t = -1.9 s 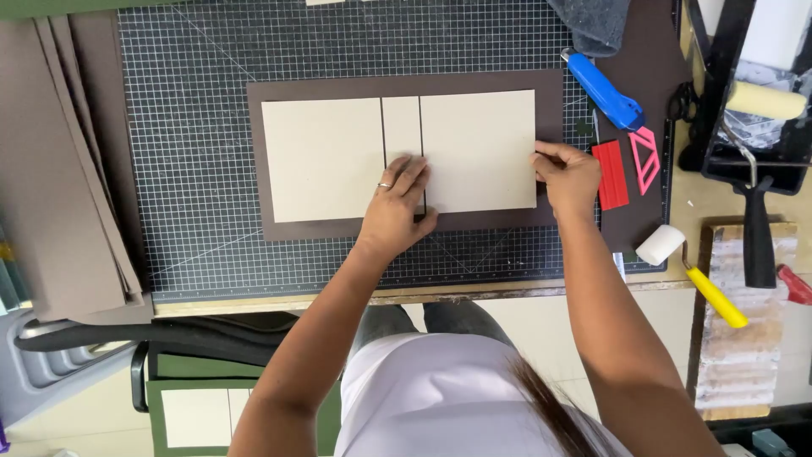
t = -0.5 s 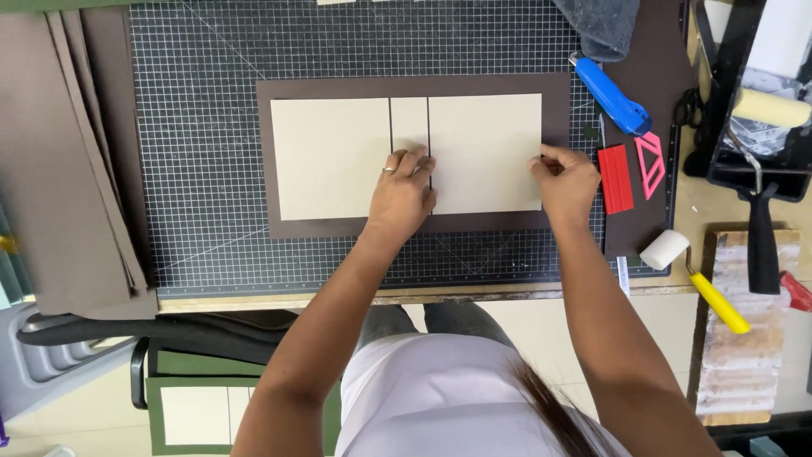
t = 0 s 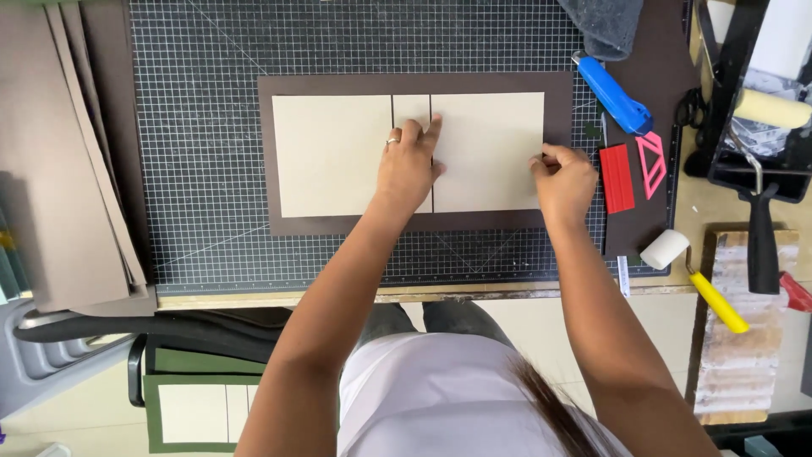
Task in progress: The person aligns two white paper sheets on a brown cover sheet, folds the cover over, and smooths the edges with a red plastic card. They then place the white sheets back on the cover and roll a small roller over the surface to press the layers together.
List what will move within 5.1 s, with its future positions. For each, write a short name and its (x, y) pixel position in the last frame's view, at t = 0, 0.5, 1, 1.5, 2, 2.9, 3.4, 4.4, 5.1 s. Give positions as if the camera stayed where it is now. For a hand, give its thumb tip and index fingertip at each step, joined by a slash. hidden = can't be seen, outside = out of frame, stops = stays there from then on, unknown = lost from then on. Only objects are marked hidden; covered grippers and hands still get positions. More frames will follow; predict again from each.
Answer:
brown cover sheet: (419, 154) (419, 154) (419, 154) (419, 154) (419, 154) (417, 157) (420, 155) (414, 176) (396, 149)
white square sheet: (488, 151) (487, 152) (488, 153) (487, 153) (488, 155) (484, 155) (482, 153) (483, 169) hidden
left hand: (440, 170)/(435, 123) (440, 168)/(437, 119) (438, 205)/(439, 135) (435, 204)/(438, 137) (431, 205)/(440, 145) (304, 145)/(296, 78) (269, 118)/(257, 71) (285, 117)/(275, 99) (241, 255)/(231, 257)
right hand: (535, 164)/(542, 149) (530, 162)/(534, 150) (494, 141)/(514, 103) (491, 143)/(512, 102) (492, 144)/(511, 103) (507, 140)/(517, 68) (529, 131)/(539, 69) (536, 110)/(541, 99) (560, 215)/(552, 197)

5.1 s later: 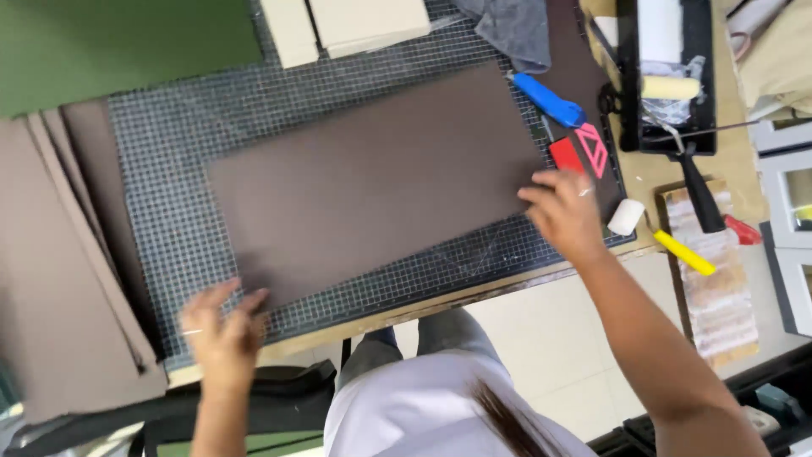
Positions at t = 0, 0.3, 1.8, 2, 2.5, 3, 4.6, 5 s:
brown cover sheet: (377, 182) (380, 200) (378, 198) (376, 199) (376, 200) (372, 198) (379, 200) (375, 204)
red plastic card: (567, 159) (563, 168) (231, 199) (393, 130) (331, 189) (352, 160) (260, 283) (483, 174)
left hand: (254, 306)/(248, 307) (290, 433)/(284, 429) (292, 274)/(258, 243) (283, 283)/(247, 253) (287, 298)/(270, 265) (316, 327)/(293, 293) (306, 334)/(295, 311) (308, 334)/(295, 306)
right hand: (535, 203)/(524, 189) (555, 190)/(575, 165) (246, 212)/(229, 182) (388, 144)/(406, 139) (339, 196)/(349, 196) (365, 167)/(347, 144) (282, 292)/(291, 286) (472, 193)/(484, 178)

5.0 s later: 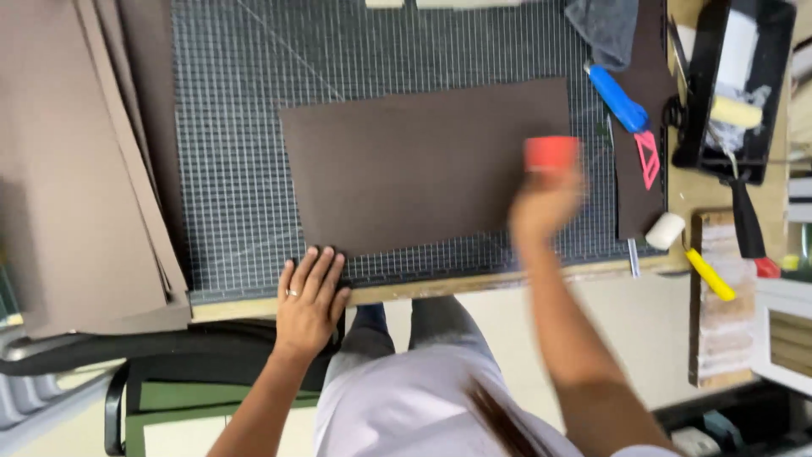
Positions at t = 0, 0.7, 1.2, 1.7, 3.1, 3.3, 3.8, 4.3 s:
red plastic card: (551, 155) (337, 132) (530, 95) (571, 154) (563, 86) (568, 144) (537, 167) (494, 193)
left hand: (350, 284)/(342, 253) (348, 285)/(339, 254) (350, 280)/(341, 251) (356, 274)/(345, 248) (536, 146)/(523, 109) (537, 144)/(524, 108) (512, 200)/(503, 162) (430, 223)/(389, 190)
right hand: (532, 173)/(552, 159) (366, 153)/(376, 133) (542, 110)/(547, 112) (562, 182)/(584, 154) (554, 105)/(579, 75) (560, 153)/(583, 127) (548, 172)/(541, 150) (511, 181)/(496, 171)

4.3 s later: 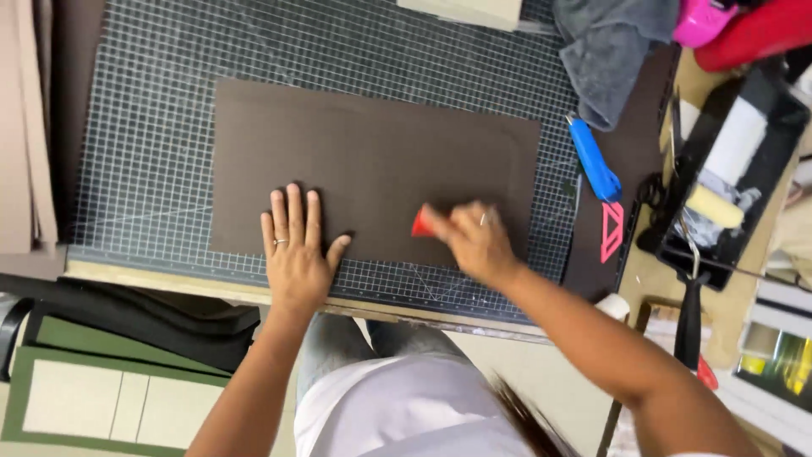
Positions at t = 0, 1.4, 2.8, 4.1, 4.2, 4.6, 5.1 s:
brown cover sheet: (372, 178) (360, 177) (352, 182) (382, 183) stops
red plastic card: (425, 225) (337, 114) (225, 229) (486, 251) (521, 258) (441, 253) (519, 244)
left hand: (349, 237)/(312, 191) (301, 263)/(256, 223) (254, 289)/(237, 254) (324, 284)/(323, 255) (320, 282)/(319, 254) (373, 282)/(371, 253) (471, 290)/(480, 257)
right hand: (447, 217)/(434, 202) (350, 136)/(341, 109) (253, 241)/(215, 219) (495, 267)/(490, 243) (528, 271)/(530, 248) (459, 269)/(452, 249) (510, 252)/(538, 231)

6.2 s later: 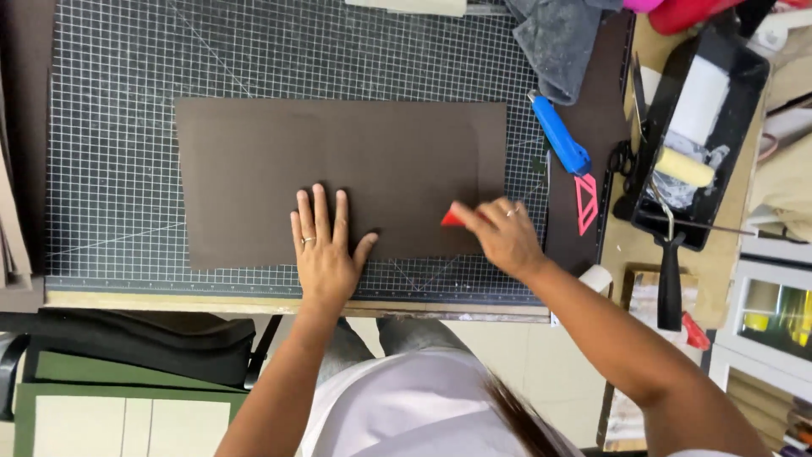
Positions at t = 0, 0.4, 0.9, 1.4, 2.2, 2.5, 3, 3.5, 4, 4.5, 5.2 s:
brown cover sheet: (343, 180) (338, 180) (338, 179) (339, 171) (334, 172) (333, 174) (321, 176) (305, 182) (314, 182) (323, 182) (323, 183)
red plastic card: (454, 217) (426, 161) (357, 222) (422, 172) (434, 106) (361, 106) (303, 104) (205, 104) (197, 115) (408, 122) (313, 172)
left hand: (375, 232)/(341, 190) (338, 223)/(289, 187) (333, 218)/(282, 183) (371, 211)/(327, 168) (396, 199)/(363, 153) (393, 201)/(362, 153) (309, 182)/(265, 143) (261, 181)/(206, 143) (251, 187)/(201, 149) (232, 203)/(190, 163) (215, 212)/(192, 172)
right hand: (474, 215)/(454, 198) (439, 168)/(429, 143) (378, 210)/(355, 189) (435, 176)/(416, 154) (446, 116)/(431, 89) (375, 113)/(353, 87) (321, 108)/(294, 87) (226, 106)/(188, 82) (213, 127)/(188, 86) (401, 136)/(422, 114) (318, 187)/(334, 167)

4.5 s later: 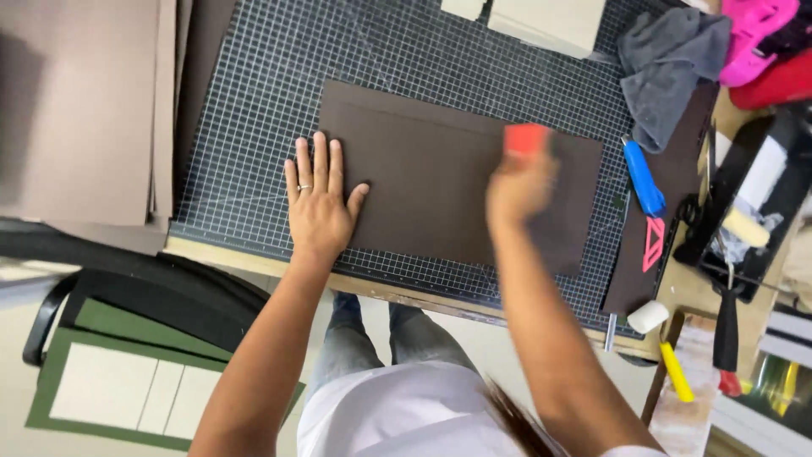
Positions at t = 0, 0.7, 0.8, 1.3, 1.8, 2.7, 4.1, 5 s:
red plastic card: (525, 141) (439, 170) (372, 184) (401, 192) (604, 244) (535, 223) (446, 121) (348, 190)
left hand: (368, 184)/(336, 141) (352, 189)/(338, 149) (353, 189)/(340, 150) (354, 190)/(343, 151) (370, 198)/(358, 156) (482, 306)/(487, 260) (452, 289)/(442, 251) (388, 266)/(368, 234)
right hand: (513, 152)/(542, 136) (438, 184)/(461, 169) (383, 200)/(401, 169) (409, 212)/(426, 196) (593, 250)/(626, 236) (547, 227)/(541, 204) (451, 144)/(445, 114) (364, 189)/(349, 160)

